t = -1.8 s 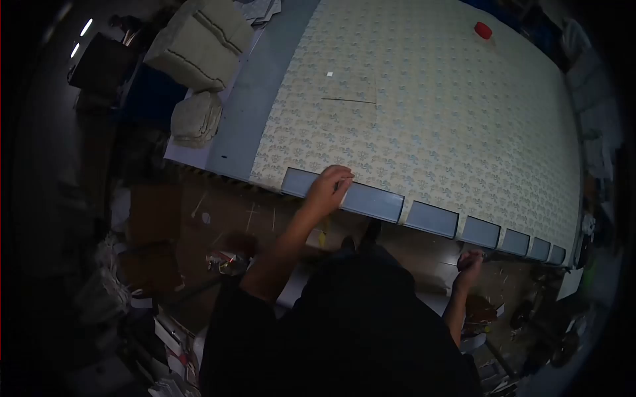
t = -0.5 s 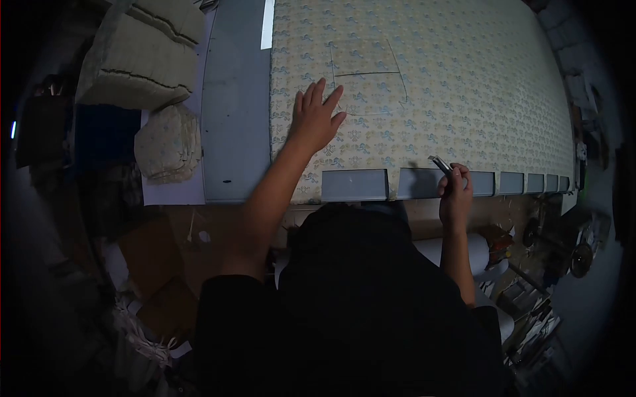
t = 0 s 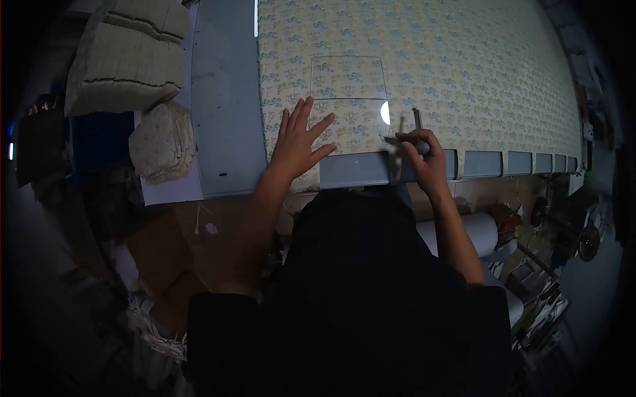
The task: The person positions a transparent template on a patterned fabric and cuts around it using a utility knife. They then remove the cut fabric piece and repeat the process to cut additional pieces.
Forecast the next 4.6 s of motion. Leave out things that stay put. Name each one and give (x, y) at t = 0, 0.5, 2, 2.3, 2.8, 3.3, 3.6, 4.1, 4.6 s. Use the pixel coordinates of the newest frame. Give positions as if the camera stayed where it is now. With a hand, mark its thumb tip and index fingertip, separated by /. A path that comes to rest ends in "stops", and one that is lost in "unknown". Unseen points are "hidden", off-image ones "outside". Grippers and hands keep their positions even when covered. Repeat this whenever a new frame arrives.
utility knife: (419, 132) (395, 133) stops
right hand: (404, 143)/(409, 133) (372, 152)/(383, 137) stops

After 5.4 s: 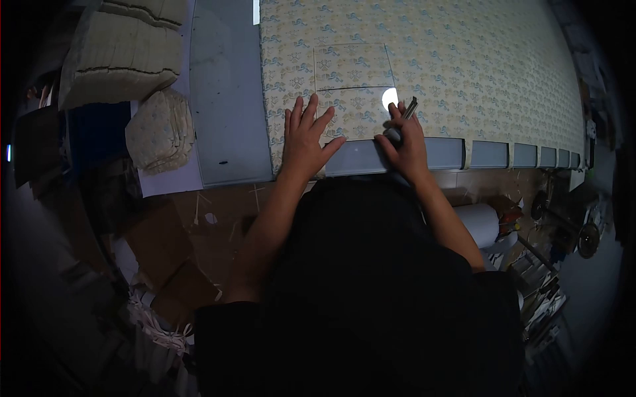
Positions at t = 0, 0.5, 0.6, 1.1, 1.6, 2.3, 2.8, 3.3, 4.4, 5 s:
utility knife: (403, 118) (404, 117) (404, 118) (429, 138) (407, 140) (404, 138) (404, 136) (411, 125) (411, 129) (414, 139)
right hand: (380, 137)/(391, 124) (380, 138)/(388, 124) (380, 138)/(389, 124) (417, 138)/(427, 132) (409, 149)/(410, 138) (403, 142)/(411, 137) (406, 141)/(408, 134) (413, 129)/(415, 125) (409, 133)/(413, 127) (409, 139)/(417, 136)

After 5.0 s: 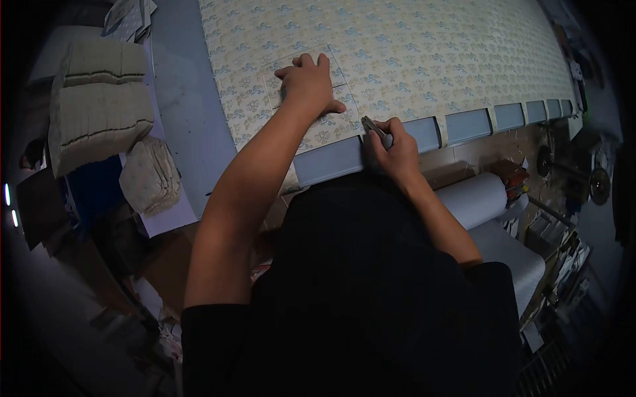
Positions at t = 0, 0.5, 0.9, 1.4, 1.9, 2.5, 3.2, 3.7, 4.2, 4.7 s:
utility knife: (377, 131) (369, 133) (366, 130) (367, 119) (333, 45) (338, 40) (264, 56) (341, 52) (367, 118) (362, 124)
left hand: (341, 108)/(316, 58) (341, 108)/(314, 58) (340, 108)/(314, 58) (340, 109)/(317, 56) (339, 111)/(320, 56) (339, 109)/(306, 62) (337, 113)/(309, 64) (337, 111)/(300, 84) (329, 133)/(299, 83) (328, 133)/(298, 85)
right hand: (371, 132)/(380, 127) (364, 132)/(374, 131) (362, 132)/(373, 129) (363, 121)/(372, 118) (330, 48)/(338, 41) (338, 45)/(340, 36) (265, 63)/(260, 54) (336, 66)/(333, 58) (372, 121)/(364, 119) (367, 122)/(361, 122)

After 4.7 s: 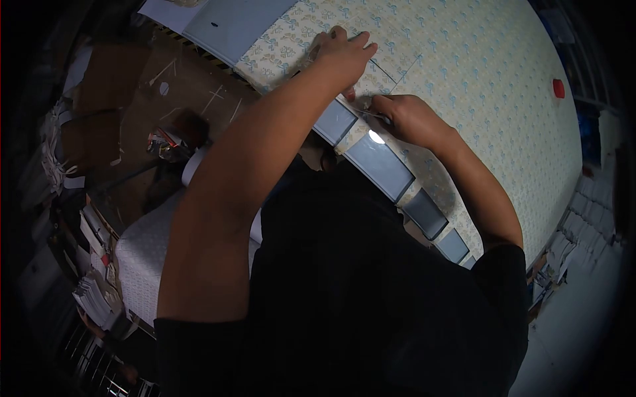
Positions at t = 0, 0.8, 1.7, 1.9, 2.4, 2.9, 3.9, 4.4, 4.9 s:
utility knife: (376, 114) (351, 105) (315, 75) (314, 75) (323, 59) (324, 57) (328, 54) (322, 52) (322, 60)
left hand: (343, 93)/(372, 45) (348, 85)/(371, 45) (325, 66)/(367, 50) (327, 64)/(363, 44) (321, 48)/(362, 36) (327, 37)/(361, 37) (325, 47)/(361, 36) (330, 45)/(360, 25) (322, 44)/(361, 34)
right hand: (380, 118)/(378, 112) (352, 112)/(351, 99) (307, 77)/(318, 65) (309, 76)/(320, 66) (328, 64)/(320, 53) (331, 62)/(318, 51) (329, 59)/(321, 50) (322, 53)/(329, 51) (322, 66)/(319, 60)

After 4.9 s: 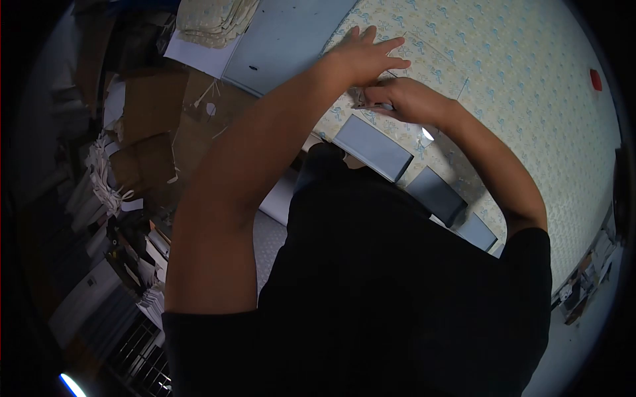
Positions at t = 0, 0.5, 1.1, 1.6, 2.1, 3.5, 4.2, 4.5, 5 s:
transparent template: (414, 87) (414, 87) (414, 87) (414, 87) (414, 87) (414, 87) (414, 87) (428, 100) (496, 157)
utility knife: (374, 106) (372, 117) (359, 116) (359, 108) (361, 106) (378, 67) (402, 43) (403, 89) (483, 153)
left hand: (368, 77)/(405, 62) (375, 86)/(417, 72) (377, 90)/(422, 79) (387, 93)/(411, 84) (371, 90)/(416, 78) (405, 59)/(421, 56) (416, 45)/(425, 44) (420, 51)/(422, 43) (425, 63)/(429, 45)
right hand: (374, 113)/(371, 107) (366, 122)/(375, 117) (355, 118)/(363, 115) (354, 109)/(364, 109) (356, 107)/(368, 111) (377, 75)/(384, 74) (396, 42)/(407, 46) (395, 90)/(406, 84) (478, 152)/(491, 146)

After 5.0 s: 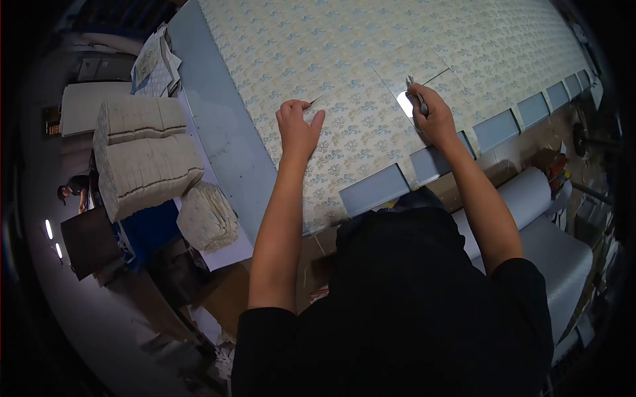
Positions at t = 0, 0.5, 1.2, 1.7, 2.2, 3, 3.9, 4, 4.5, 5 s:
transparent template: (425, 84) (431, 81) (414, 93) (406, 96) stops
utility knife: (417, 96) (429, 89) (418, 103) (466, 101) (460, 111) stops
cut patterned fabric piece: (348, 131) (305, 137) (294, 162) stops
left hand: (323, 115)/(310, 102) (303, 154)/(293, 147) (288, 196)/(267, 193) (426, 146)/(402, 120) (419, 148)/(395, 125) stops
right hand: (415, 100)/(413, 86) (427, 92)/(426, 79) (414, 113)/(411, 93) (458, 125)/(460, 110) (448, 135)/(454, 119) (447, 137)/(453, 122) (448, 137)/(449, 113) (448, 137)/(448, 109) (448, 137)/(450, 111) (447, 137)/(454, 122)

